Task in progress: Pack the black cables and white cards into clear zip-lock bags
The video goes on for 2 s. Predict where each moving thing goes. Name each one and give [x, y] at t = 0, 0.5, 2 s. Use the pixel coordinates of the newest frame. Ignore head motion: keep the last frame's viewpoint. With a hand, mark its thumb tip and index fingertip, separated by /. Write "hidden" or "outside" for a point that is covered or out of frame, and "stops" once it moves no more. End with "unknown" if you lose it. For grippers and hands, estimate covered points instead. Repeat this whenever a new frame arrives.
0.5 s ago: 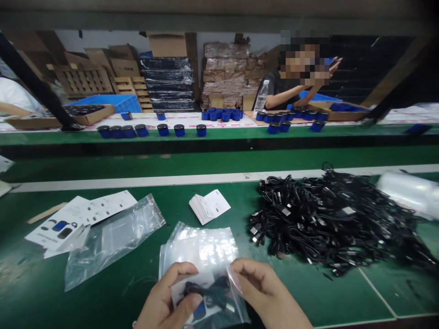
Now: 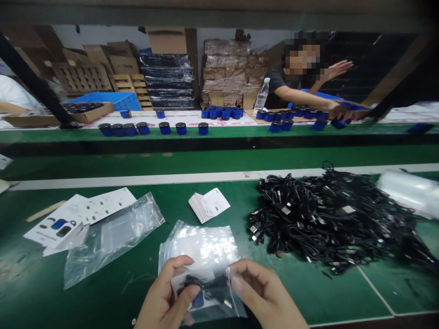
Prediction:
clear zip-lock bag: [208, 292] [207, 303] [207, 296]
coiled black cable: [208, 288] [209, 300] [202, 298]
left hand: [195, 276]/[189, 263] [203, 280]/[185, 252] [207, 285]/[187, 258]
right hand: [227, 279]/[227, 285] [223, 295]/[228, 284] [225, 287]/[228, 282]

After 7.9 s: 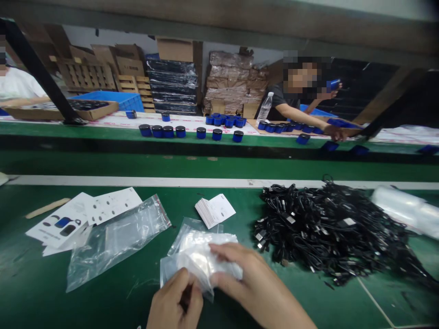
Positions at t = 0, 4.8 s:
clear zip-lock bag: [192, 270] [202, 274]
right hand: [215, 262]/[206, 243] [221, 294]/[211, 305]

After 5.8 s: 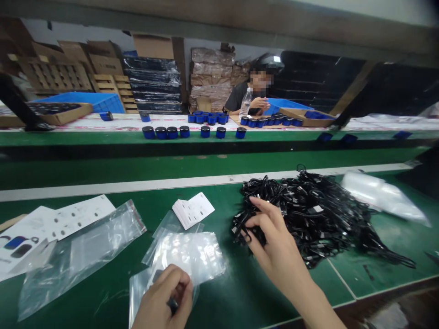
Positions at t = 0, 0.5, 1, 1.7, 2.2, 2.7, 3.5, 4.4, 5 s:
clear zip-lock bag: [167, 279] [162, 280] [168, 278] [177, 275] [186, 279] [185, 316] [188, 319] hidden hidden
white printed card: [161, 278] [157, 280] [162, 275] [169, 267] [177, 269] [179, 316] [187, 326] hidden hidden
coiled black cable: [246, 230] [203, 290] [199, 291] [190, 283] [183, 277] [185, 320] [191, 323] hidden hidden
stack of clear zip-lock bags: [185, 256] [185, 256] [185, 256] [185, 256] [185, 256] [185, 256] [185, 256] [185, 256] [171, 275]
right hand: [249, 227]/[248, 229] [214, 298]/[205, 300] [207, 296]/[205, 291] [201, 295]/[202, 289] [197, 299]/[194, 299] [201, 304]/[201, 320] [208, 282]/[209, 299] outside/[176, 303] [176, 297]/[174, 267]

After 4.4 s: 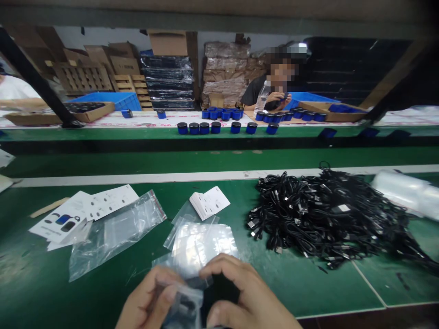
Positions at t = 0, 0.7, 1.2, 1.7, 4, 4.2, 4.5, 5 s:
stack of clear zip-lock bags: [202, 245] [192, 258] [195, 253] [199, 250] [207, 250] stops
clear zip-lock bag: hidden hidden hidden hidden [186, 272] [187, 268] [188, 266] [192, 265]
right hand: [200, 312]/[199, 282] [195, 279]/[194, 252] [214, 249]/[205, 233] [217, 234]/[210, 236] [201, 278]/[197, 290] [202, 205]/[203, 197] [195, 203]/[204, 195] [199, 205]/[206, 193]

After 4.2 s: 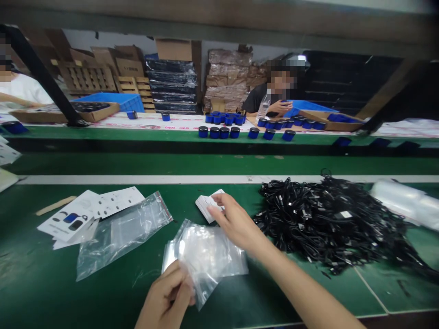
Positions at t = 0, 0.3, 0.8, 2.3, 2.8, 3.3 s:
clear zip-lock bag: [195, 270] [196, 268] [199, 267] [165, 232] [186, 252] [195, 256]
white printed card: [216, 201] [211, 205] [214, 205] [189, 294] [200, 288] [211, 282]
left hand: [193, 275]/[186, 309] [195, 270]/[192, 301] [197, 270]/[193, 298] [161, 250]/[166, 268] [188, 265]/[188, 274] [197, 276]/[199, 292]
right hand: [210, 207]/[210, 200] [202, 205]/[209, 198] [205, 207]/[211, 196] [194, 315]/[185, 311] unknown

